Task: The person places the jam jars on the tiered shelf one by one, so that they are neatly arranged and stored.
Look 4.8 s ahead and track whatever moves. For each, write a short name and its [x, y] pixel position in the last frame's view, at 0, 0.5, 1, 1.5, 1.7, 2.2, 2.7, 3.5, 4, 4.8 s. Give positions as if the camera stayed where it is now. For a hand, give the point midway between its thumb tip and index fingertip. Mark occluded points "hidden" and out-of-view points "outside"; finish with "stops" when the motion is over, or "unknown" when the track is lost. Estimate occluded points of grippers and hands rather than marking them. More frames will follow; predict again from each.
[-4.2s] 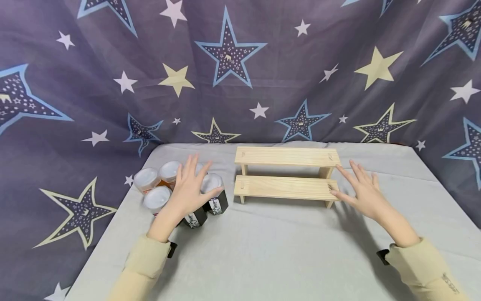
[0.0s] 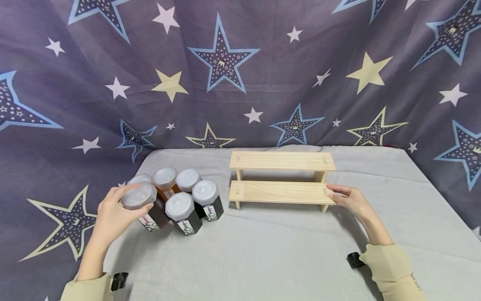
dark jam jar with pink label: [146, 207] [139, 192] [142, 179] [163, 168] [173, 164] [203, 159] [233, 155] [274, 152] [289, 149] [308, 145]
left hand: [139, 195] [132, 179] [134, 163] [156, 150] [167, 148] [197, 144] [229, 142] [272, 140] [288, 135] [308, 130]

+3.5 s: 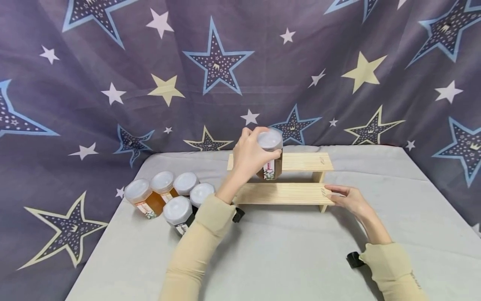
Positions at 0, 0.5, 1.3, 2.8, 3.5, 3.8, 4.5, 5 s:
dark jam jar with pink label: [269, 154] [285, 150] [304, 146] stops
left hand: [267, 141] [284, 136] [304, 130] [298, 135] [283, 156] [275, 164] [247, 176] [229, 184]

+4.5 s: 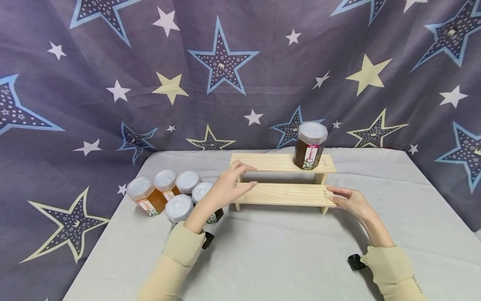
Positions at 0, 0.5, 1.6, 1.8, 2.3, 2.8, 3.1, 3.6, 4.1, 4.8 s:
left hand: [250, 176] [232, 183] [195, 195] [190, 197] [184, 202] [182, 207] stops

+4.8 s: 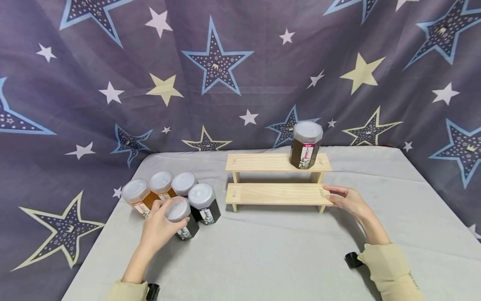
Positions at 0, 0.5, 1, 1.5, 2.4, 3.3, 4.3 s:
dark jam jar with purple label: [181, 219] [177, 216] [169, 208] [163, 199] [177, 184] [206, 172] [243, 158]
left hand: [178, 208] [172, 204] [162, 195] [156, 185] [171, 169] [203, 158] [241, 144]

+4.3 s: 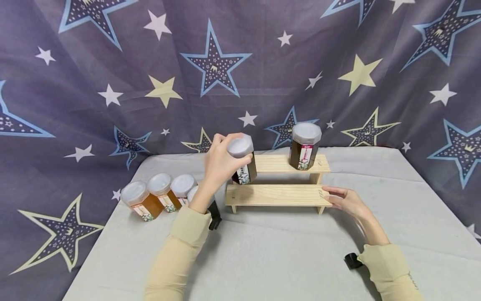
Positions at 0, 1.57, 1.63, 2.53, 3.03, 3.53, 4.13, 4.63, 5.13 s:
dark jam jar with purple label: [242, 160] [276, 148] stops
left hand: [240, 145] [276, 133] [276, 134] [278, 135] [273, 137] [266, 144] [260, 156] [252, 167] [239, 179]

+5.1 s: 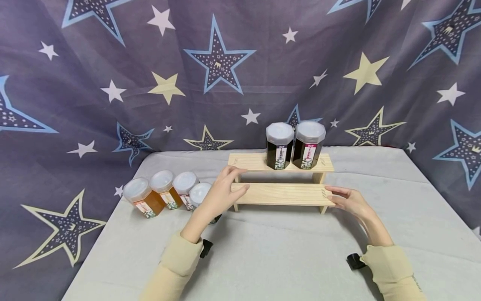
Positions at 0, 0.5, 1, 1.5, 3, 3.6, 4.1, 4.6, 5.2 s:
dark jam jar with white floral label: [204, 201] [204, 201] [204, 201] [204, 201] [207, 205] [207, 204] [207, 204] [209, 203] [210, 183]
left hand: [241, 177] [223, 183] [210, 189] [199, 194] [200, 196] [203, 195] [203, 196] [205, 192] [206, 170]

